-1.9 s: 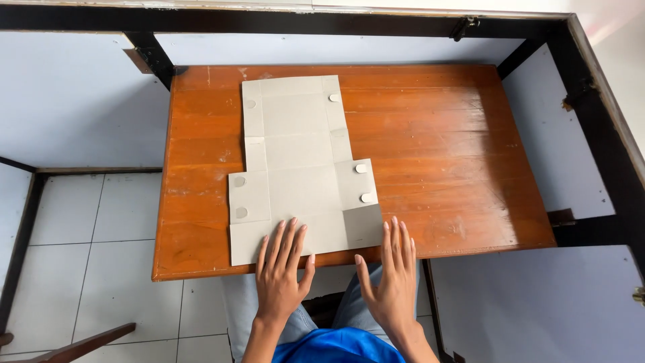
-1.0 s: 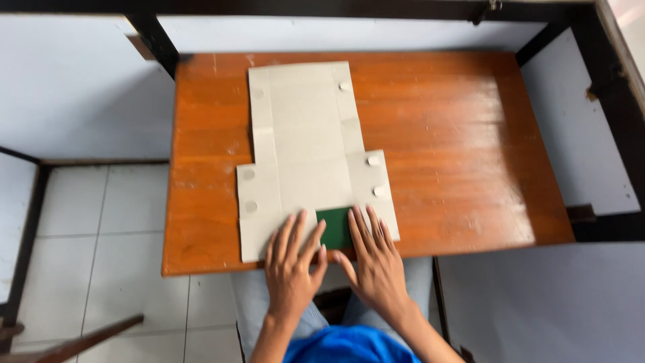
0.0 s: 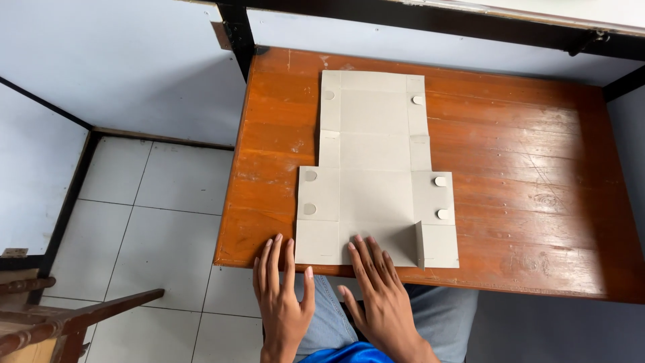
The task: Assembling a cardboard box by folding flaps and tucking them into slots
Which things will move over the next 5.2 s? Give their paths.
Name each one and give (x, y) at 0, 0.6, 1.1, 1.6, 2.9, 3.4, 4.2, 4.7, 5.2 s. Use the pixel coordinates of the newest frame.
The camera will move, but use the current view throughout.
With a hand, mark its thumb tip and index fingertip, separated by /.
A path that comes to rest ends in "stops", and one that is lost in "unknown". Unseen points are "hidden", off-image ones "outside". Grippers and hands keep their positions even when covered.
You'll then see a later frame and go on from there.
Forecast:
foldable cardboard box with green floral outside: (375, 168) (374, 172) (378, 170) (380, 169) (384, 160) (376, 166) (373, 168) (382, 164) (377, 170)
left hand: (308, 269)/(291, 241) (367, 288)/(362, 255) (370, 284)/(369, 250) (352, 258)/(365, 234) (364, 228)/(372, 202) (383, 199)/(392, 175) (383, 199)/(390, 177) (352, 180)/(361, 160) (314, 223)/(301, 200)
right hand: (339, 288)/(350, 244) (357, 300)/(361, 268) (359, 307)/(374, 269) (482, 272)/(475, 259) (435, 198)/(404, 186) (409, 203)/(407, 174) (410, 211)/(405, 187) (469, 207)/(461, 180) (363, 252)/(358, 227)

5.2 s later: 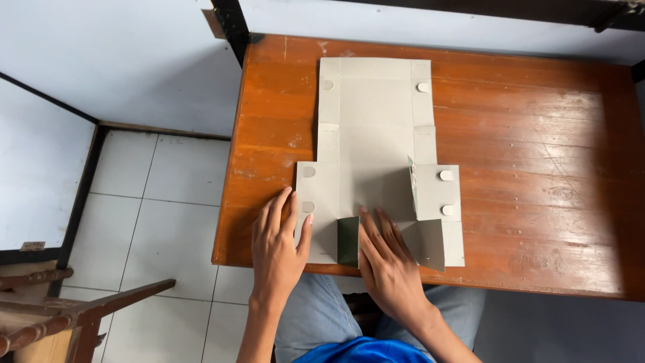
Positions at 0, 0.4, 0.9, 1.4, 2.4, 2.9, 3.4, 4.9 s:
foldable cardboard box with green floral outside: (376, 161) (377, 162) (375, 161) (375, 160) (383, 161) (381, 161) (382, 162) (396, 150)
left hand: (310, 218)/(297, 195) (320, 217)/(323, 190) (346, 206)/(354, 190) (343, 209)/(357, 190) (312, 236)/(317, 195) (315, 221)/(315, 194) (339, 269)/(329, 203) (384, 209)/(396, 196)
right hand: (362, 248)/(356, 223) (362, 249)/(353, 229) (354, 258)/(355, 224) (369, 284)/(361, 257) (456, 232)/(461, 205) (451, 255)/(457, 205) (430, 272)/(457, 207) (458, 199)/(450, 211)

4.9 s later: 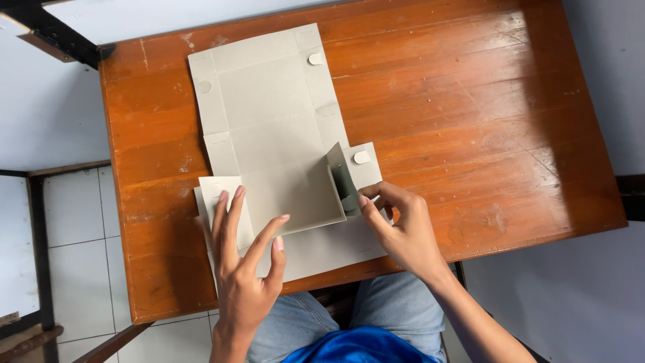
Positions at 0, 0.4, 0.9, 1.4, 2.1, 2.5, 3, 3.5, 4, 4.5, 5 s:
foldable cardboard box with green floral outside: (281, 158) (282, 152) (283, 152) (282, 154) (272, 158) (267, 159) (265, 161) (265, 164) (244, 179) (238, 179) (244, 173)
left hand: (275, 237)/(288, 217) (329, 222)/(321, 197) (316, 220)/(339, 196) (310, 221)/(344, 196) (316, 225)/(341, 209) (312, 222)/(339, 205) (316, 223)/(314, 187) (186, 277)/(183, 261) (191, 248)/(200, 248) (210, 242)/(225, 244) (213, 240)/(228, 243)
right hand: (362, 198)/(359, 211) (358, 198)/(355, 211) (361, 195)/(361, 216) (364, 196)/(357, 219) (352, 197)/(360, 222) (350, 221)/(342, 209) (331, 206)/(365, 222) (340, 199)/(371, 225) (240, 271)/(216, 255) (244, 253)/(227, 237) (237, 258)/(219, 232)

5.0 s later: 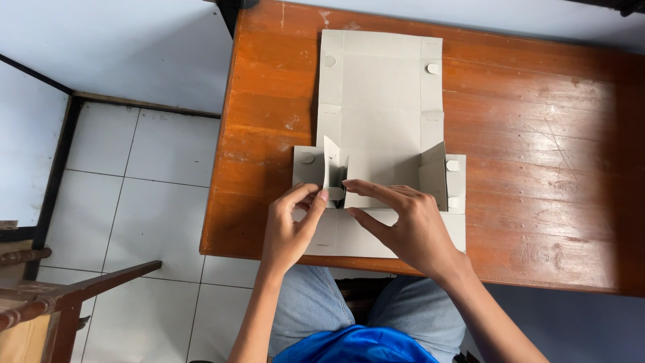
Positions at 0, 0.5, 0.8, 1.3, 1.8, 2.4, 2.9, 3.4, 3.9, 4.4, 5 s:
foldable cardboard box with green floral outside: (381, 140) (382, 137) (381, 136) (382, 136) (384, 135) (386, 131) (387, 129) (389, 131) (394, 134) (382, 139) (382, 136)
left hand: (327, 192)/(330, 201) (334, 195)/(328, 204) (336, 194)/(332, 208) (336, 197)/(330, 208) (334, 198)/(331, 207) (335, 197)/(339, 200) (348, 199)/(330, 197) (347, 196)/(338, 209) (346, 195)/(333, 214) (357, 172)/(334, 202) (335, 146)/(351, 124)
right hand: (353, 213)/(345, 184) (356, 213)/(343, 186) (350, 213)/(339, 184) (354, 203)/(339, 186) (348, 186)/(341, 182) (345, 198)/(336, 188) (349, 192)/(350, 170) (357, 186)/(365, 172) (484, 126)/(481, 118) (442, 153)/(449, 133) (439, 151)/(417, 136)

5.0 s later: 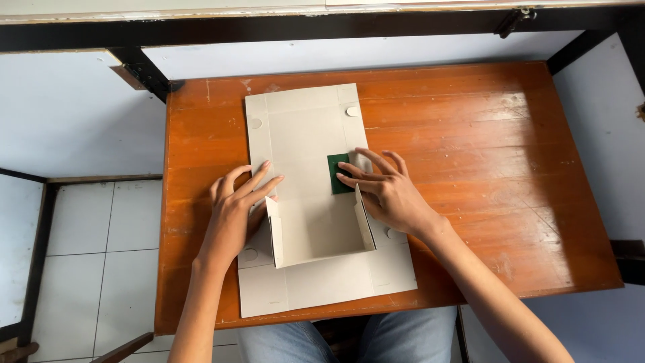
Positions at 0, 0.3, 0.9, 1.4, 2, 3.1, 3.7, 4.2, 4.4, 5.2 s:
left hand: (270, 203)/(281, 181) (269, 200)/(282, 181) (269, 200)/(280, 184) (270, 199)/(279, 181) (256, 203)/(249, 182) (280, 194)/(281, 173) (278, 184)/(280, 169) (257, 166)/(247, 151) (261, 168)/(248, 152) (263, 149)/(263, 133)
right hand: (367, 191)/(343, 180) (344, 182)/(340, 165) (334, 156)/(338, 109) (343, 183)/(339, 129) (287, 213)/(277, 198) (307, 218)/(291, 203) (303, 216)/(285, 208) (368, 141)/(370, 125) (361, 153)/(364, 136) (341, 140)/(332, 135)

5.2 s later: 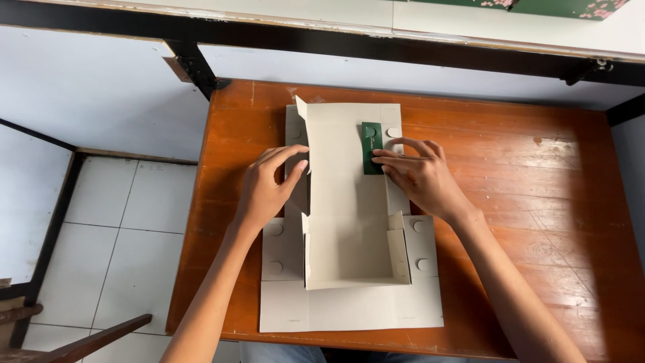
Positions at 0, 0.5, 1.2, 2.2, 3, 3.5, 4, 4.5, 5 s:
foldable cardboard box with green floral outside: (349, 204) (348, 206) (348, 206) (347, 205) (348, 204) (347, 203) (345, 203) (349, 206) (347, 218)
left hand: (306, 164)/(308, 147) (318, 165)/(321, 139) (313, 162)/(320, 147) (314, 162)/(293, 106) (317, 140)/(316, 107) (317, 141)/(319, 112) (290, 159)/(295, 158) (312, 225)/(309, 186) (303, 229)/(294, 184)
right hand: (385, 166)/(376, 159) (376, 167)/(372, 138) (375, 156)/(374, 126) (392, 129)/(402, 108) (396, 121)/(396, 100) (392, 126)/(370, 107) (400, 141)/(405, 151) (380, 184)/(391, 193) (389, 188)/(397, 211)

